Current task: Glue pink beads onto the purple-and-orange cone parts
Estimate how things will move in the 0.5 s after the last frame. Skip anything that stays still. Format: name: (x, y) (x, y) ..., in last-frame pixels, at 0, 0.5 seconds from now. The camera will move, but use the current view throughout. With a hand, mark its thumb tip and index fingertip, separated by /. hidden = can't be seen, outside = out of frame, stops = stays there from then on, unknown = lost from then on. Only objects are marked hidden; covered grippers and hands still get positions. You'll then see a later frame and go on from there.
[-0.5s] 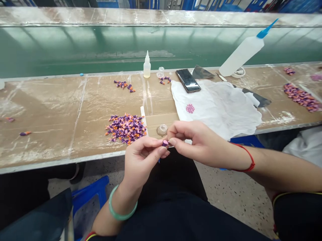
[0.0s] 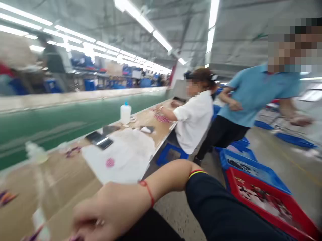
purple-and-orange cone part with pink bead: (76, 238) outside
right hand: outside/(90, 227) outside

